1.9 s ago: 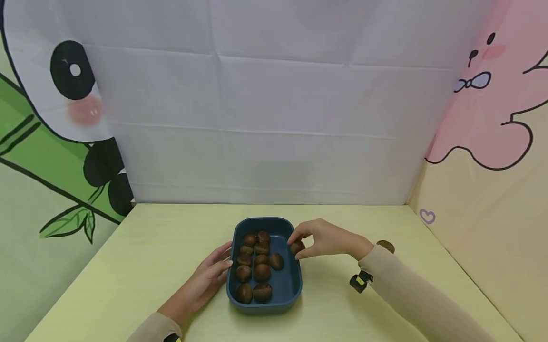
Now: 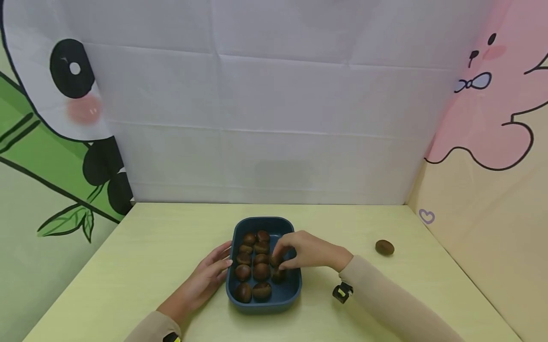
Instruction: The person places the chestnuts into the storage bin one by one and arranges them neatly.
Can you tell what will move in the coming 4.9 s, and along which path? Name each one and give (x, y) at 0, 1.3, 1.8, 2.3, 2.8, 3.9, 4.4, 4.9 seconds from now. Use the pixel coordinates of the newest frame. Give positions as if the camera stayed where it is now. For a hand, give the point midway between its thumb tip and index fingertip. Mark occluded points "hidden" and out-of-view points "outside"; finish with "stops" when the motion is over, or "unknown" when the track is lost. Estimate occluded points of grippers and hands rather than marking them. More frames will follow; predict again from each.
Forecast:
oval brown chestnut: (384, 248) (384, 250) (384, 249) (372, 243) (339, 242) (278, 284) (278, 291) (278, 295)
right hand: (271, 263) (376, 246) (372, 247) (362, 242) (329, 241) (269, 284) (270, 291) (271, 291)

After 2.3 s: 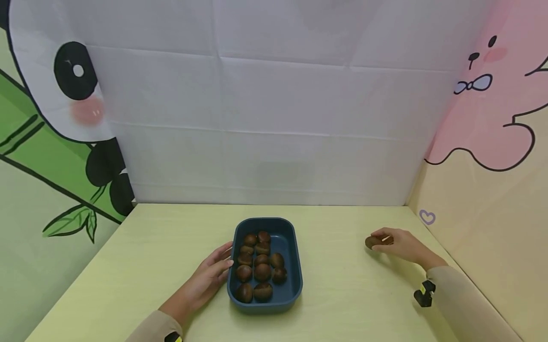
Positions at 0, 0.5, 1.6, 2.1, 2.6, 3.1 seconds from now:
oval brown chestnut: (373, 242) (341, 241) (280, 282) (280, 290) stops
right hand: (363, 241) (330, 240) (272, 283) (273, 290) (273, 290) (275, 276)

